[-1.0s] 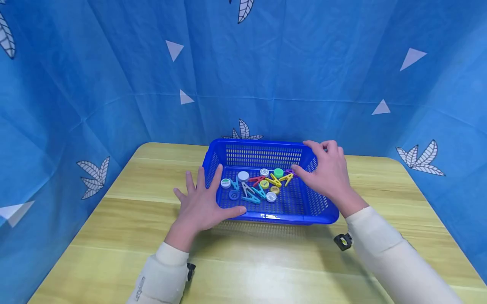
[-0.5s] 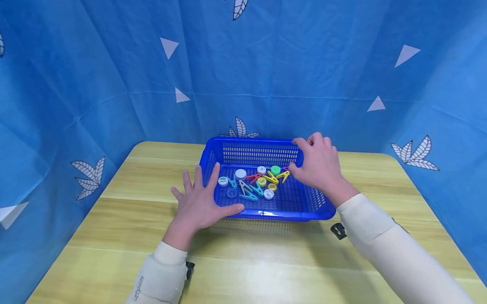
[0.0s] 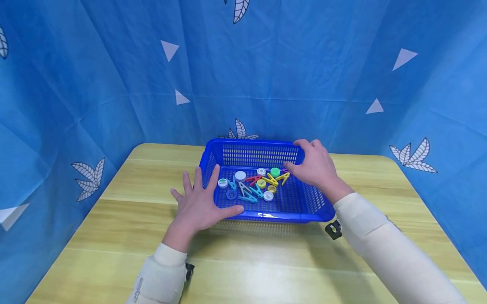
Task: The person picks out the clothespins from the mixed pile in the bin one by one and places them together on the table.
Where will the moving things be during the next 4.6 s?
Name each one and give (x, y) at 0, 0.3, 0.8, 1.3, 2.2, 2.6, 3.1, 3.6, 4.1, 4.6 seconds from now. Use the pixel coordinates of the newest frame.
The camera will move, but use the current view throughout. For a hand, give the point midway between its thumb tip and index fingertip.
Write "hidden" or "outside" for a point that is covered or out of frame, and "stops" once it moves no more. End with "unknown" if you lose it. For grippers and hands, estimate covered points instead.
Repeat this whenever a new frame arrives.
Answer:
right hand: (291, 153) (291, 153) (288, 162) (282, 171) (275, 176) (272, 171) (272, 156) (272, 163) (271, 172) (272, 177)

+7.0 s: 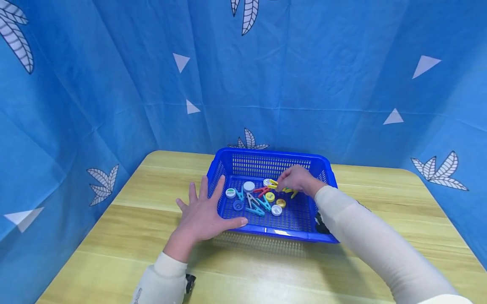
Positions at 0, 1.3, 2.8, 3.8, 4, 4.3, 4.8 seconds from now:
yellow clothespin: (274, 184) (283, 170) (328, 162) (348, 180) (346, 183) (346, 189) (346, 194)
right hand: (279, 187) (286, 173) (331, 167) (347, 184) (347, 187) (346, 191) (346, 196)

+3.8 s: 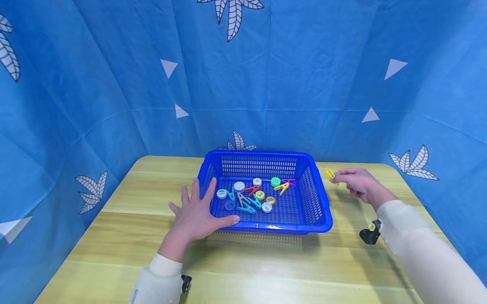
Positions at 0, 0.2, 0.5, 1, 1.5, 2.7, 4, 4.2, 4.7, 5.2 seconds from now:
yellow clothespin: (332, 176) (330, 179) (331, 184) (331, 189) (331, 190) (332, 192) stops
right hand: (332, 180) (331, 183) (331, 187) (331, 191) (332, 192) (334, 193) (333, 193) (335, 188) (338, 161) (335, 142)

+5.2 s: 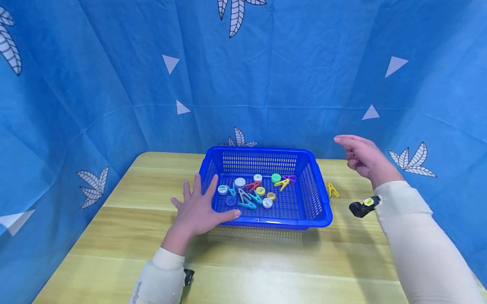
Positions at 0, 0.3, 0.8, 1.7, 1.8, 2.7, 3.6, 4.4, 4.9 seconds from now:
right hand: (335, 140) (326, 135) (303, 133) (279, 144) (277, 144) (256, 165) (257, 181) (261, 186) (253, 186)

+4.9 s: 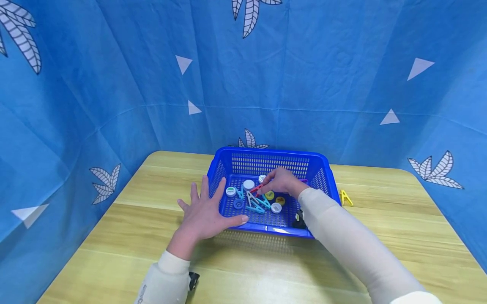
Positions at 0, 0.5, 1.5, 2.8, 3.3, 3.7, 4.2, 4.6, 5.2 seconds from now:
red clothespin: (257, 189) (256, 190) (257, 187) (255, 182) (254, 176) (257, 169) (264, 157) (275, 151) (297, 148)
right hand: (263, 190) (261, 191) (262, 191) (260, 187) (258, 181) (259, 173) (266, 160) (278, 155) (299, 152)

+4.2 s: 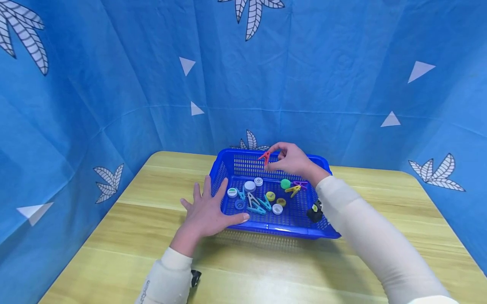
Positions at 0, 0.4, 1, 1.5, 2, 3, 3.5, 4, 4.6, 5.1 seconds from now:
red clothespin: (266, 158) (277, 153) (298, 150) (315, 151) (328, 158) (352, 174) (360, 182) (363, 192) (364, 200) (366, 201)
right hand: (268, 161) (279, 156) (300, 153) (315, 155) (330, 161) (353, 176) (361, 186) (363, 195) (365, 202) (368, 202)

